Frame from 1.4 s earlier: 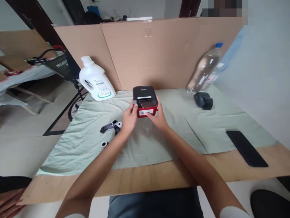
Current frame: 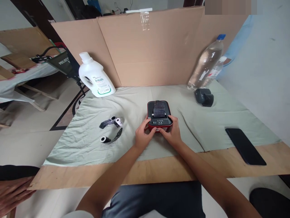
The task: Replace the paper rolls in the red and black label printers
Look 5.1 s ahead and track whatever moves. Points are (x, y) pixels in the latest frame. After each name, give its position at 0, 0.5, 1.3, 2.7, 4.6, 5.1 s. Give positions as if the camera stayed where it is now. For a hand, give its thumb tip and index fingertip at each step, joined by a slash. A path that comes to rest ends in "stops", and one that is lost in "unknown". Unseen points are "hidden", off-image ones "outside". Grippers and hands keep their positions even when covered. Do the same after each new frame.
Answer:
left hand: (155, 127)/(151, 119) (151, 123)/(151, 120) (149, 121)/(151, 118) (156, 114)/(159, 112) (90, 128)/(81, 127) (93, 130)/(85, 123)
right hand: (159, 127)/(167, 116) (159, 128)/(167, 116) (167, 123)/(167, 114) (174, 119)/(167, 111) (172, 119)/(167, 111) (171, 119)/(166, 111)

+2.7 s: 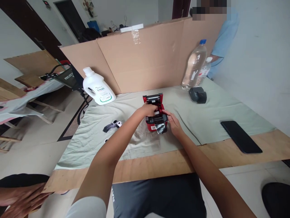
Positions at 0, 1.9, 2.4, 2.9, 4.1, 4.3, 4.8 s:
black paper roll with white core: (107, 141) (107, 141) (107, 141) (107, 141) (155, 111) (154, 111) (154, 114)
left hand: (154, 115)/(156, 112) (94, 133)/(86, 133) (97, 134)/(90, 129) (98, 133)/(81, 130) (165, 124)/(159, 115) (162, 122)/(158, 117) (163, 121)/(162, 121)
right hand: (169, 116)/(162, 111) (167, 116)/(162, 110) (166, 116)/(161, 110) (126, 137)/(122, 136) (158, 113)/(154, 113) (157, 114)/(152, 111) (158, 107)/(158, 107)

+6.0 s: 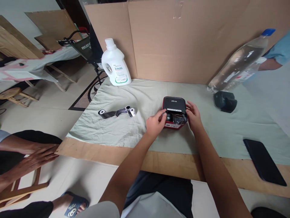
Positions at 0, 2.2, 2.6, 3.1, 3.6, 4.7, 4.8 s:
red and black label printer: (174, 113) (123, 88) stops
small black label printer: (225, 101) (225, 101) (225, 101) (223, 99) (191, 104) (171, 110) (172, 111)
right hand: (184, 110)/(186, 102) (125, 94)/(128, 85) (171, 106)/(170, 98) (216, 102)/(238, 97) (185, 109)/(202, 100) (165, 115)/(181, 107) (165, 116)/(181, 108)

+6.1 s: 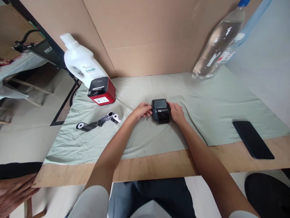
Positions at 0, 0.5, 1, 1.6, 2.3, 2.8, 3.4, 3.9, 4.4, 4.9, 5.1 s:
black paper roll with white core: hidden hidden hidden hidden (159, 106) (161, 104) (155, 98) (90, 142) (93, 138) (96, 139) (96, 139)
left hand: (152, 109)/(151, 109) (153, 109)/(151, 109) (152, 110)/(150, 110) (151, 110)/(153, 105) (152, 104)/(154, 100) (158, 108)/(161, 105) (152, 103)/(156, 102) (99, 140)/(98, 137) (99, 140)/(93, 133) (89, 132)/(74, 127) (87, 125)/(80, 122)

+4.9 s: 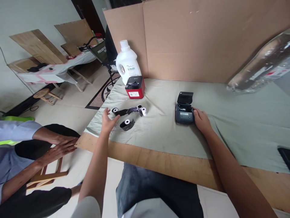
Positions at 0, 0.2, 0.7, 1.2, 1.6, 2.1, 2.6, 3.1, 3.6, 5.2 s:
small black label printer: (184, 113) (185, 114) (191, 110) (191, 110) (191, 110) (191, 110) (191, 110) (191, 110) (192, 106) (190, 114)
black paper roll with white core: (116, 111) (116, 111) (156, 105) (187, 103) (188, 102) (188, 106) (187, 106) (186, 109) (186, 108) hidden
left hand: (121, 117)/(111, 111) (120, 111)/(115, 108) (164, 107)/(157, 105) (189, 112)/(187, 103) (186, 102)/(185, 99) (196, 125)/(187, 108) (192, 125)/(187, 112) (190, 124)/(188, 112) (189, 125)/(190, 114) (176, 116)/(176, 111)
right hand: (194, 111)/(191, 108) (194, 111)/(191, 108) (194, 106)/(190, 103) (187, 104)/(187, 101) (189, 105)/(195, 101) (189, 108)/(190, 104) (187, 107)/(188, 104) (186, 108)/(185, 106) (188, 103)/(191, 102) (186, 111)/(188, 107)

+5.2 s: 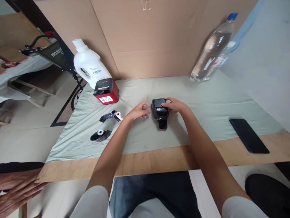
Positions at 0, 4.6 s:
red and black label printer: (106, 91) (160, 105)
small black label printer: (160, 109) (207, 86)
left hand: (152, 113)/(152, 108) (156, 122)/(148, 104)
right hand: (161, 106)/(163, 101) (161, 119)/(173, 101)

